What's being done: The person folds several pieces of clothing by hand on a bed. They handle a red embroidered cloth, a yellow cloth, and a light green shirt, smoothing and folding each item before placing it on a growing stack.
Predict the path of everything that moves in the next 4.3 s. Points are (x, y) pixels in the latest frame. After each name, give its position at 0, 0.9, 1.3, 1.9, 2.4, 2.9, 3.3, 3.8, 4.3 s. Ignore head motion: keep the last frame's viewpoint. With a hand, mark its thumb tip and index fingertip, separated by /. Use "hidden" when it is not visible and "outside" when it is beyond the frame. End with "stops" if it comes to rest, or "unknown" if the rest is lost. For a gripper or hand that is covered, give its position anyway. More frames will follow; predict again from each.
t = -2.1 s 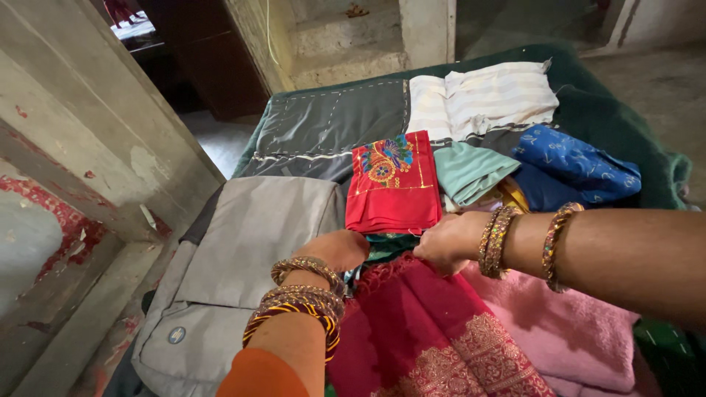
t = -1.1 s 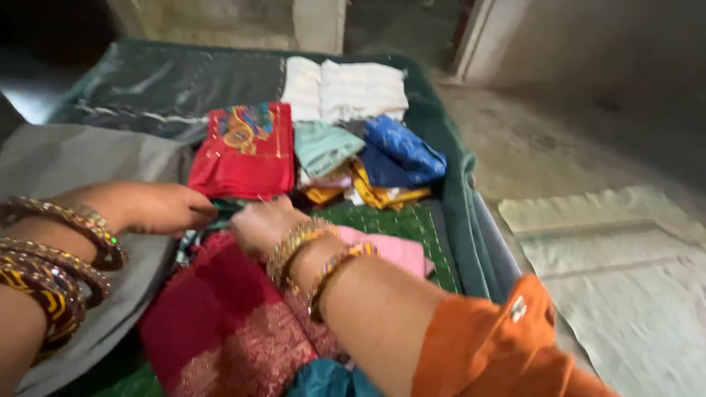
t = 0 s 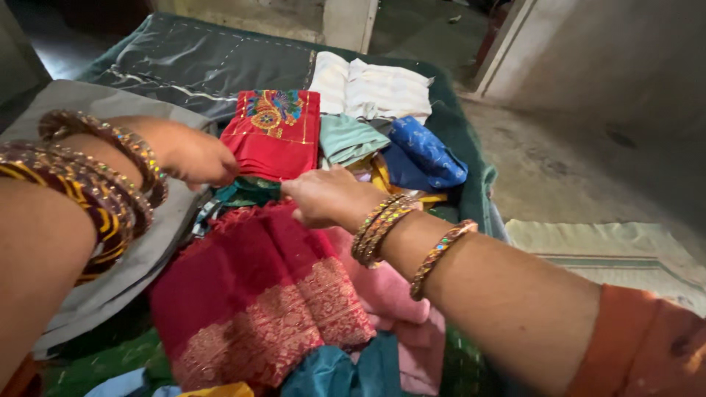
red embroidered cloth: (274, 135) (531, 232) stops
yellow printed child's shirt: (218, 391) (218, 391) outside outside outside outside (251, 357) hidden hidden
left hand: (229, 183)/(229, 184) (227, 187)/(231, 185) (222, 198)/(227, 196) (258, 299)/(237, 290) (244, 365)/(242, 274) (230, 331)/(209, 278) (182, 60)/(153, 73) unknown
right hand: (301, 214)/(293, 198) (233, 334)/(242, 324) (219, 377)/(215, 362) (304, 291)/(292, 278) (305, 287)/(304, 273) (283, 291)/(278, 279) (248, 219)/(244, 153) outside outside

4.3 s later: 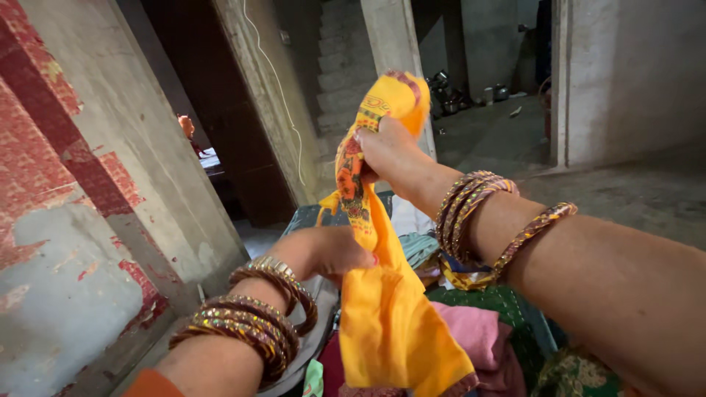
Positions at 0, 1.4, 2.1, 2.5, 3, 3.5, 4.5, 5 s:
yellow printed child's shirt: (375, 237) (361, 304) (332, 306) (330, 327) (340, 336) (333, 285) (315, 319) (335, 316)
left hand: (375, 261)/(383, 263) (323, 246)/(317, 236) (314, 212)/(320, 199) (320, 194)/(320, 192) (334, 231)/(309, 211) (294, 274)/(294, 256) (275, 240)/(266, 238) (267, 285)/(263, 270)
right hand: (357, 130)/(354, 135) (361, 222)/(360, 209) (335, 249)/(336, 216) (341, 225)/(342, 208) (347, 195)/(349, 191) (382, 136)/(381, 135) (428, 223)/(416, 217) (423, 203)/(422, 194)

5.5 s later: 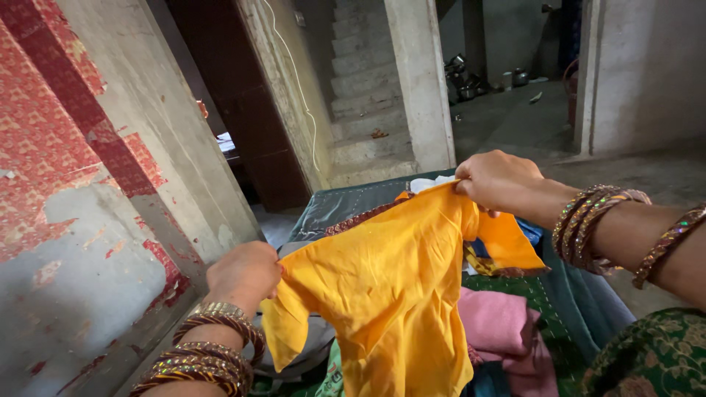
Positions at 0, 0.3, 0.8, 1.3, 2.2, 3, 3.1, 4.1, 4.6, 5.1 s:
yellow printed child's shirt: (392, 296) (394, 287) (399, 292) (389, 281) (425, 279) (397, 285) (392, 283) (381, 314) (375, 277) (391, 158)
left hand: (279, 266)/(275, 276) (275, 253)/(267, 255) (276, 233)/(274, 232) (268, 213)/(280, 209) (300, 261)/(305, 259) (299, 236)/(298, 228) (296, 233)/(294, 224) (306, 243)/(326, 223) (292, 201)/(310, 175) (296, 137)/(307, 90)
right hand: (457, 188)/(459, 192) (459, 180)/(467, 188) (450, 210)/(455, 199) (441, 184)/(434, 172) (453, 172)/(461, 153) (451, 175)/(455, 159) (448, 179)/(448, 168) (423, 225)/(389, 234) (430, 171)/(408, 168) (437, 95)/(411, 95)

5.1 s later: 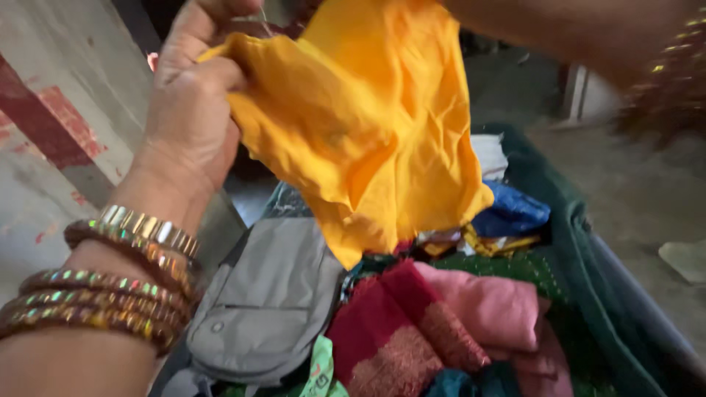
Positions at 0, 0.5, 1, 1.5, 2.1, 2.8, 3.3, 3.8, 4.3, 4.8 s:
yellow printed child's shirt: (370, 121) (421, 351) (419, 363) (418, 365) (415, 338) (417, 338) (409, 336) (412, 344) stops
left hand: (247, 93)/(255, 26) outside outside outside (323, 335)/(317, 336) (332, 314)/(322, 295) (410, 381)/(380, 303) (396, 396)/(369, 319) outside/(366, 326) outside/(392, 325)
right hand: (426, 41)/(394, 42) outside outside outside (462, 278)/(459, 274) (442, 272)/(430, 253) (459, 364)/(397, 308) (476, 354)/(410, 301) (481, 345)/(412, 292) (485, 365)/(408, 316)

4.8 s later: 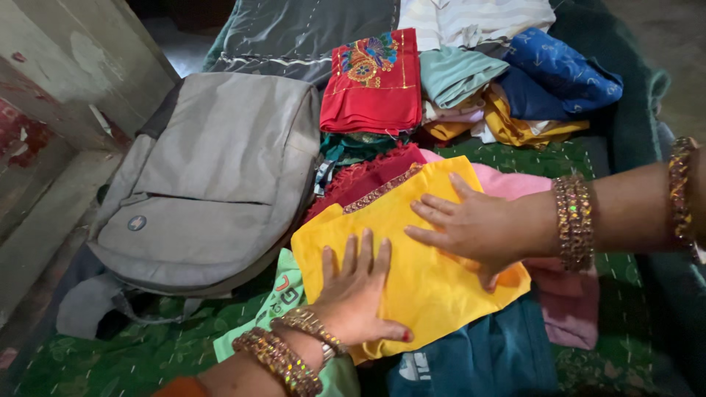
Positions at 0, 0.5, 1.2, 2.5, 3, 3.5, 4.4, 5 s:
yellow printed child's shirt: (408, 262) (412, 264) (414, 255) (426, 263) (424, 264) (397, 221) (366, 99) (407, 227)
left hand: (409, 342)/(383, 239) (360, 334)/(341, 237) (402, 338)/(389, 237) (389, 202)/(374, 187) (401, 219)/(375, 210) (375, 184)/(367, 188) (338, 132)/(340, 122) (361, 246)/(369, 265)
right hand: (496, 289)/(405, 230) (513, 230)/(444, 183) (482, 275)/(426, 230) (473, 375)/(427, 308) (474, 384)/(427, 333) (424, 304)/(414, 269) (468, 125)/(461, 124) (497, 255)/(501, 260)

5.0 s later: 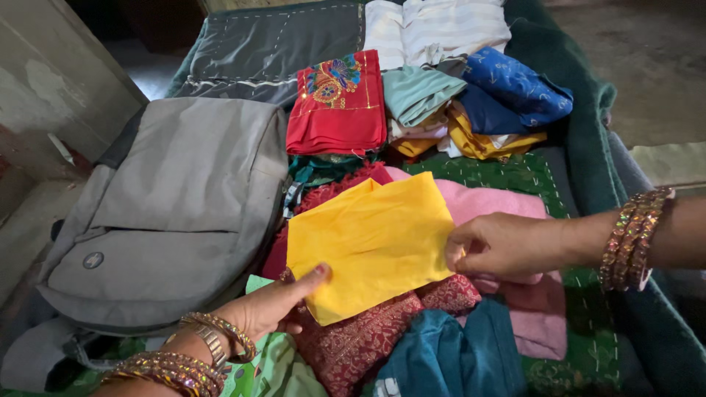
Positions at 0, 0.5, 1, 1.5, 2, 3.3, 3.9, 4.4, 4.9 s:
yellow printed child's shirt: (373, 245) (374, 238) (366, 258) (375, 266) (377, 274) (378, 271) (384, 275) (389, 265) (380, 253)
left hand: (327, 267)/(338, 284) (294, 222)/(299, 225) (295, 245)/(293, 202) (346, 269)/(332, 232) (363, 285)/(357, 238) (400, 369)/(384, 350) (418, 335)/(402, 331) (364, 226)/(353, 222) (351, 195)/(343, 191)
right hand: (460, 269)/(465, 273) (409, 193)/(424, 156) (414, 232)/(406, 212) (417, 233)/(411, 221) (420, 255)/(397, 235) (469, 306)/(425, 261) (470, 284)/(452, 278) (438, 229)/(440, 211) (410, 237)/(382, 194)

